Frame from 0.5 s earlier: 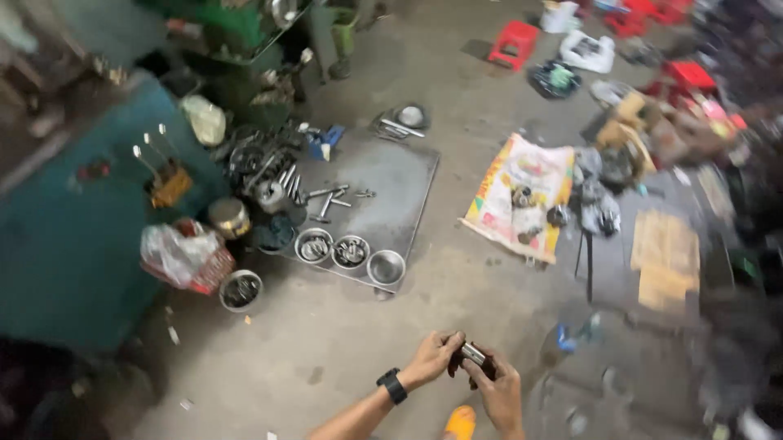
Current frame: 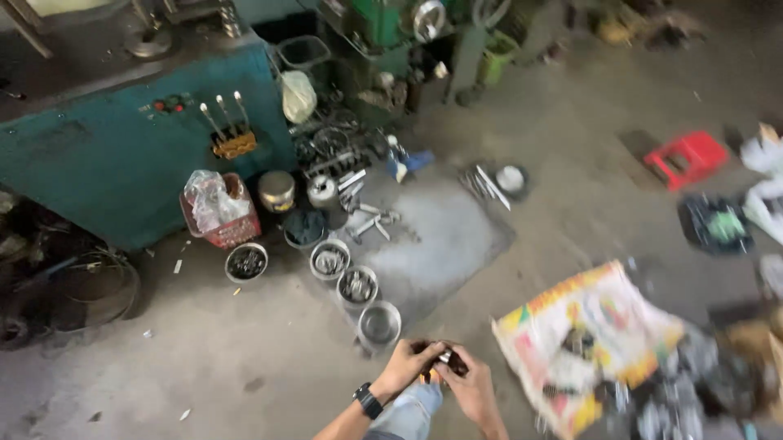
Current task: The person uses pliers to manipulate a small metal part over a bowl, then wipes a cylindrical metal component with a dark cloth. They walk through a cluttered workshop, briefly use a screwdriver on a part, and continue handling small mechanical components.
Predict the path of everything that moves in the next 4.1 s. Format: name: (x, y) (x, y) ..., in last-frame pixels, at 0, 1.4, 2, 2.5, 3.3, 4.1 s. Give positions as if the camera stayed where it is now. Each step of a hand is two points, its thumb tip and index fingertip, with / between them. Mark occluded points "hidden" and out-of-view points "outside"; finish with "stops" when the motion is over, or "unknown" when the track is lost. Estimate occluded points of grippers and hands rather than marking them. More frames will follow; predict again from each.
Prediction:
shiny cylindrical metal pin: (445, 356) (335, 200) (300, 194) hidden hidden hidden
small dark cloth: (454, 363) (340, 197) (364, 195) (387, 194) (434, 254) (460, 273)
small metal needle bearing: hidden (305, 202) (302, 215) (368, 186) (420, 249) (471, 252)
left hand: (442, 347)/(444, 355) (330, 212)/(322, 211) (306, 220)/(296, 217) (369, 193)/(366, 192) (410, 263)/(408, 263) (464, 253)/(465, 252)
right hand: (441, 365)/(445, 347) (337, 202)/(334, 197) (303, 198)/(300, 188) (379, 193)/(380, 196) (428, 249)/(428, 246) (467, 267)/(461, 267)

